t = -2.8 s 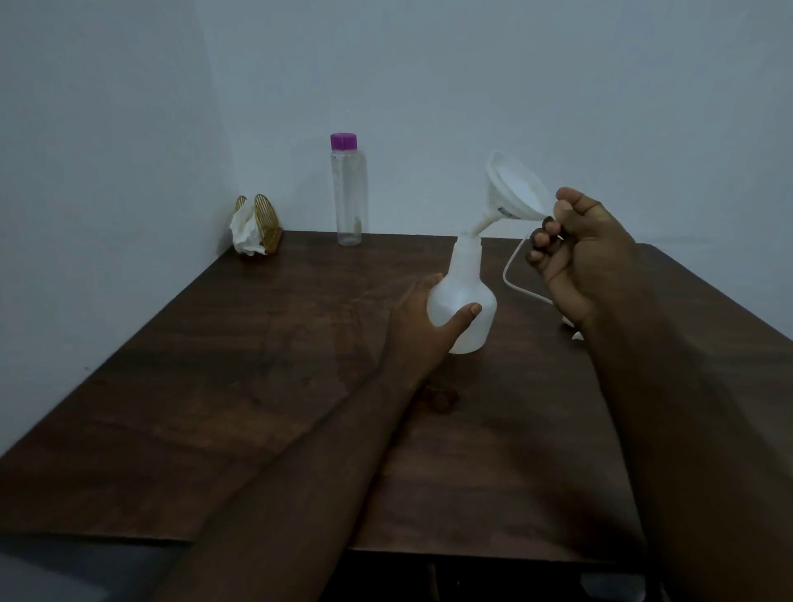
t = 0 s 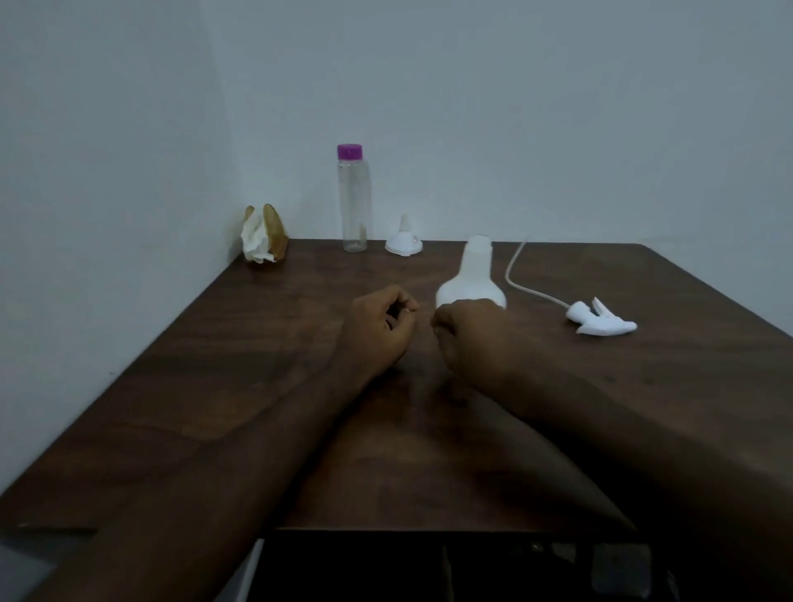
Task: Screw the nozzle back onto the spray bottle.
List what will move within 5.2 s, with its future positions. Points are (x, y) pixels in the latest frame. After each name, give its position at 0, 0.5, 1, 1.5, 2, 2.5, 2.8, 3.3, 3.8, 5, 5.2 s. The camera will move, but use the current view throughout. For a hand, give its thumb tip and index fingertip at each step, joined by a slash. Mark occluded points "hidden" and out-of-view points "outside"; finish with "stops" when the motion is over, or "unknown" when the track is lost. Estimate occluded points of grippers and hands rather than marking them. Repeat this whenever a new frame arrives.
translucent spray bottle: (472, 289) (472, 289) (472, 289) (472, 289) (472, 289) (472, 289) (481, 305) (484, 304) (483, 304) (477, 308) (477, 315)
white spray nozzle with tube: (598, 320) (577, 310) (566, 255) (612, 249) (631, 275) (636, 303) (635, 304) (622, 293) (563, 182) (470, 224) (490, 216)
left hand: (408, 310)/(414, 312) (455, 281)/(442, 276) (426, 285)/(414, 265) (430, 287)/(411, 255) (473, 288)/(434, 255) (500, 257)/(469, 217) (497, 252)/(486, 224) (489, 256)/(474, 219) (487, 274)/(461, 231) (487, 271)/(464, 260) (493, 272)/(465, 267)
right hand: (439, 331)/(436, 327) (563, 322)/(561, 298) (557, 231)/(549, 223) (600, 208)/(594, 212) (634, 234)/(610, 251) (629, 267)/(608, 278) (631, 272)/(602, 278) (610, 255)/(598, 256) (521, 194)/(517, 174) (458, 192)/(474, 211) (469, 238)/(489, 240)

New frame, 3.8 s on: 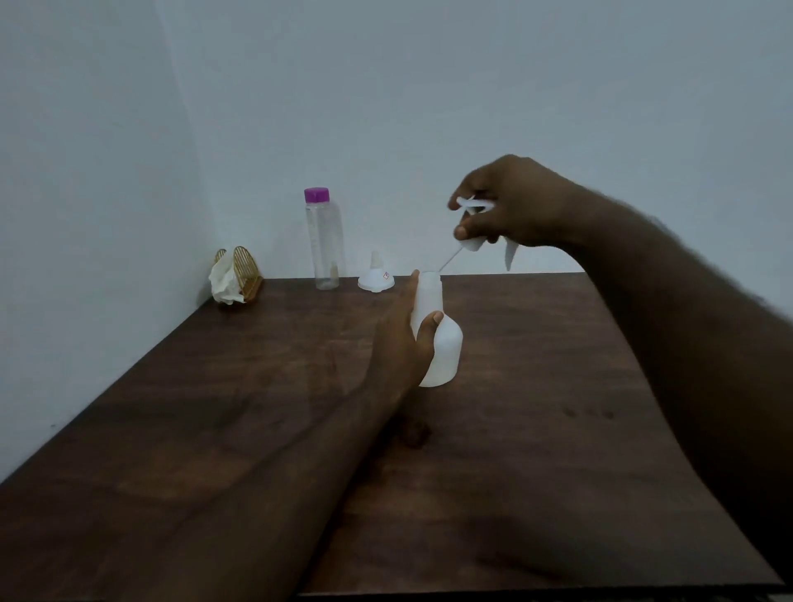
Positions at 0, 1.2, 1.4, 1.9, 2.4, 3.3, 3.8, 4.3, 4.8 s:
translucent spray bottle: (439, 340) (434, 344) (432, 351) (433, 354) (429, 350) stops
white spray nozzle with tube: (481, 222) (399, 263) (426, 253) (417, 249) (408, 249) stops
left hand: (438, 310)/(412, 269) (437, 307)/(417, 296) (440, 308)/(417, 304) (440, 315)/(414, 298) (435, 306)/(373, 272) (442, 308)/(391, 261) (439, 311)/(371, 259) (438, 310)/(374, 258) (435, 308)/(381, 268)
right hand: (458, 232)/(455, 213) (390, 233)/(410, 251) (410, 276)/(433, 277) (411, 276)/(417, 276) (427, 277)/(407, 270) (421, 279)/(407, 269) (406, 269)/(410, 283) (410, 273)/(405, 273) (406, 284)/(414, 274)

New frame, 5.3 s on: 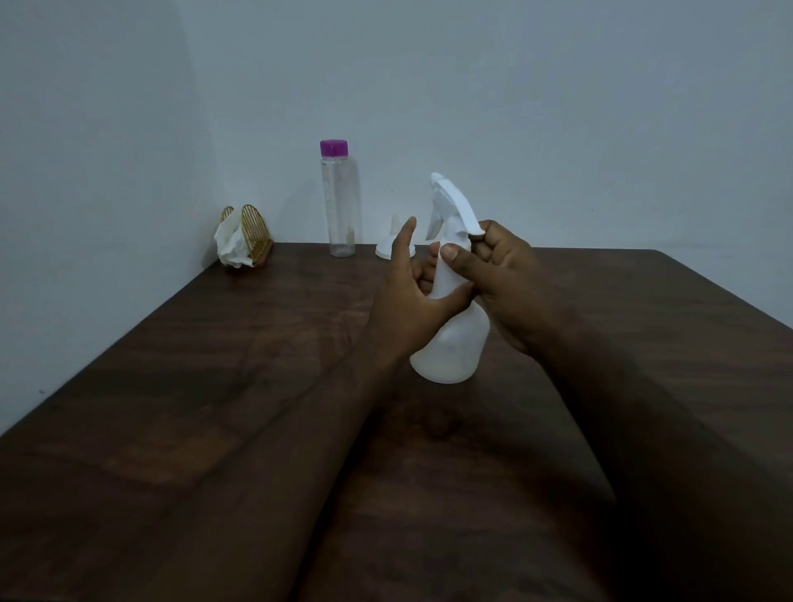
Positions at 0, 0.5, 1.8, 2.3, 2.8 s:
left hand: (469, 282)/(411, 221) (466, 282)/(412, 230) (470, 278)/(408, 229) (472, 277)/(410, 233) (473, 305)/(409, 242)
right hand: (445, 249)/(445, 238) (432, 256)/(454, 240) (446, 245)/(440, 247) (437, 249)/(427, 252) (416, 271)/(416, 275)

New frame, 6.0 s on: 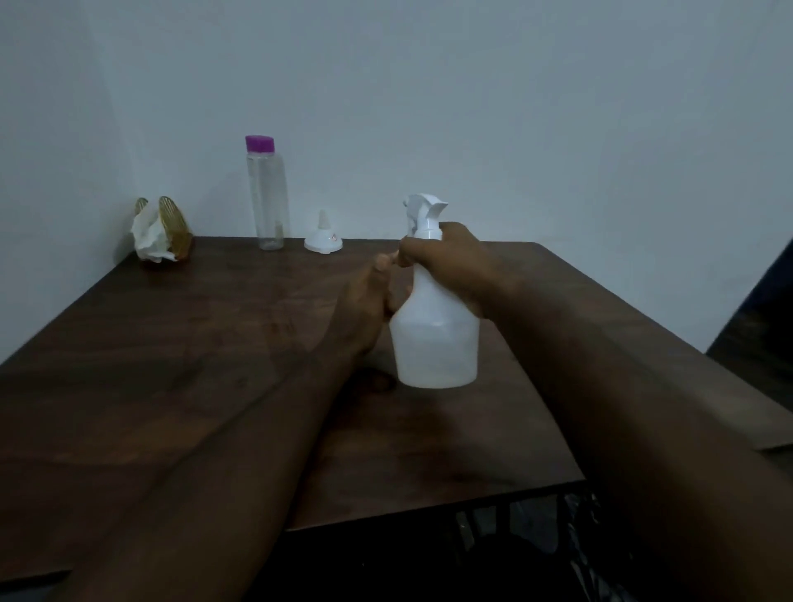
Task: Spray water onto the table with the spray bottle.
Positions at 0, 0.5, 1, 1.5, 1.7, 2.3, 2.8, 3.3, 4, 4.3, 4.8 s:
translucent spray bottle: (435, 329) (488, 542) (515, 571) (493, 563) (490, 565) (486, 568) (481, 571) (487, 572) (469, 575) stops
white spray nozzle with tube: (424, 215) (469, 356) (482, 382) (476, 380) (469, 381) (464, 386) (467, 392) (466, 393) (446, 395) stops
left hand: (384, 248)/(400, 264) (373, 271)/(370, 290) (332, 262)/(345, 291) (324, 261)/(345, 291) (325, 260)/(345, 292) (333, 264)/(347, 294) (341, 265)/(350, 297) (346, 269)/(353, 299) (347, 270)/(347, 305) (351, 272)/(348, 307) (346, 272)/(355, 305)
right hand: (401, 258)/(407, 264) (434, 399)/(451, 397) (459, 436)/(464, 429) (445, 436)/(444, 419) (440, 439)/(435, 415) (435, 426)/(440, 423) (440, 442)/(432, 420) (445, 439)/(441, 419) (427, 433)/(435, 433) (419, 431)/(432, 447) (426, 432)/(437, 450)

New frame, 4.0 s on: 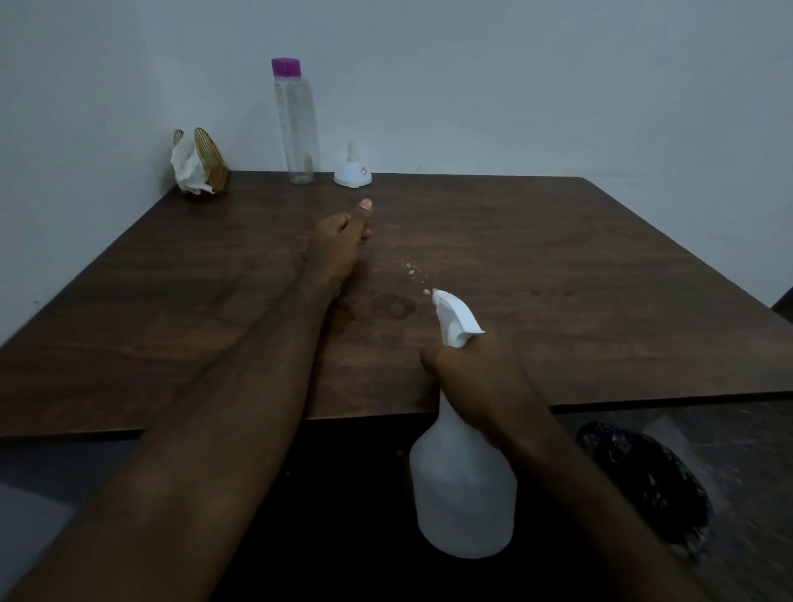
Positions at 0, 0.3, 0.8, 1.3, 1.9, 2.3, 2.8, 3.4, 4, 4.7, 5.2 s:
translucent spray bottle: (463, 470) (461, 470) (459, 472) (455, 472) (455, 472) (456, 473) (478, 481) (495, 506) (471, 260) (491, 251) (476, 206)
white spray nozzle with tube: (456, 318) (455, 320) (464, 324) (466, 326) (467, 329) (466, 330) (468, 324) (482, 341) (478, 123) (512, 136) (490, 110)
left hand: (368, 198)/(369, 235) (371, 199)/(371, 237) (367, 199)/(376, 234) (366, 194)/(374, 233) (364, 195)/(375, 236) (359, 194)/(374, 235) (350, 189)/(370, 231) (357, 190)/(373, 233) (427, 210)/(435, 226) (482, 266)/(466, 229) (444, 214)/(439, 198)
right hand: (435, 350)/(444, 353) (426, 348)/(438, 363) (433, 349)/(443, 366) (432, 353)/(437, 355) (435, 356)/(438, 358) (436, 355)/(440, 361) (446, 356)/(447, 359) (452, 373)/(450, 362) (457, 177)/(441, 151) (478, 215)/(502, 203) (472, 166)/(484, 159)

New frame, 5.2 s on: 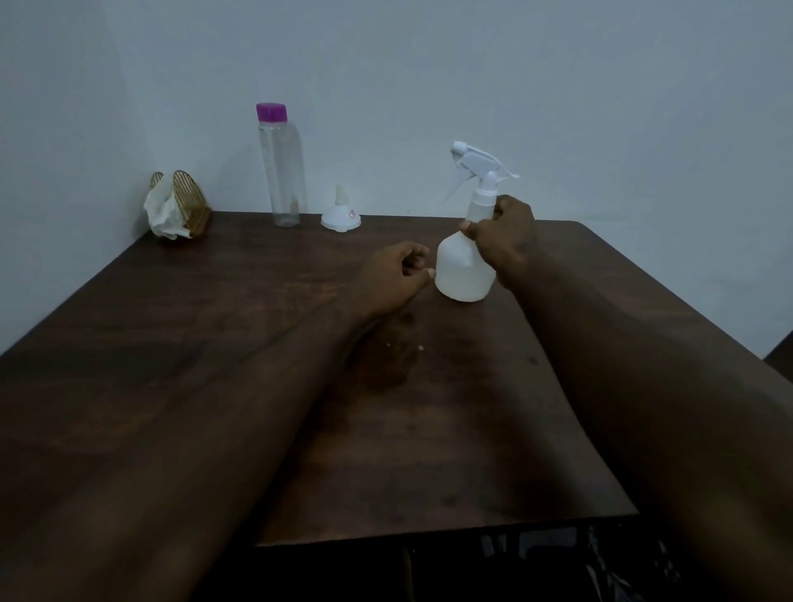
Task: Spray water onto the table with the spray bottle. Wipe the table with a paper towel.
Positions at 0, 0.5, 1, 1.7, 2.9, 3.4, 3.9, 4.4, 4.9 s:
translucent spray bottle: (467, 261) (451, 214) (445, 207) stops
white spray nozzle with tube: (481, 166) (456, 142) (452, 137) (452, 135) (416, 127) stops
white paper towel: (165, 211) (165, 211) (165, 211) (165, 211) (165, 211) (165, 211) (167, 211) (166, 204) (167, 193)
left hand: (433, 271)/(427, 252) (422, 229)/(416, 223) (428, 225)/(424, 224) (427, 223)/(421, 230) (171, 220)/(157, 218) (156, 201)/(158, 213) (139, 206)/(148, 215) (140, 205)/(138, 204) (162, 223)/(161, 213)
right hand: (462, 221)/(476, 213) (448, 184)/(460, 172) (443, 175)/(456, 167) (444, 197)/(464, 187) (187, 223)/(196, 232) (171, 209)/(187, 223) (176, 202)/(179, 216) (169, 200)/(163, 199) (178, 194)/(173, 181)

